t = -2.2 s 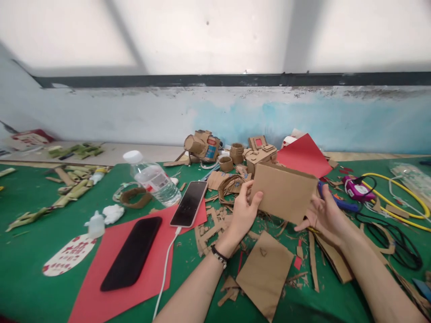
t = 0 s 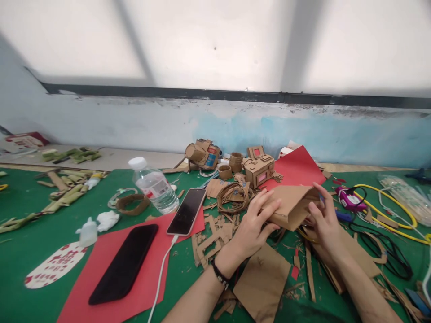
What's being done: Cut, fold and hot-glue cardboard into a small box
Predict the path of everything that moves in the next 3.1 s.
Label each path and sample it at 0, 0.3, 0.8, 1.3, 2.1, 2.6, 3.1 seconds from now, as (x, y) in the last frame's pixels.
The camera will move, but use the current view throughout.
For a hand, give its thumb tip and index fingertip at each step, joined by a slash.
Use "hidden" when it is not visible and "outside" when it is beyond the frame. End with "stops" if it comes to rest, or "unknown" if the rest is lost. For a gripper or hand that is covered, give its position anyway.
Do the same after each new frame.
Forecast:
folded cardboard box sleeve: (291, 205) (289, 203) (291, 199) (297, 223) (300, 237) (296, 226) (294, 226)
left hand: (276, 224)/(280, 200) (271, 213)/(271, 193) (263, 208)/(271, 196) (287, 244)/(274, 194) (278, 224)/(280, 202) (284, 233)/(287, 208) (281, 233)/(286, 209)
right hand: (310, 203)/(314, 183) (308, 201)/(310, 197) (311, 204)/(312, 191) (309, 215)/(307, 187) (301, 225)/(291, 211) (309, 220)/(299, 213) (304, 220)/(293, 215)

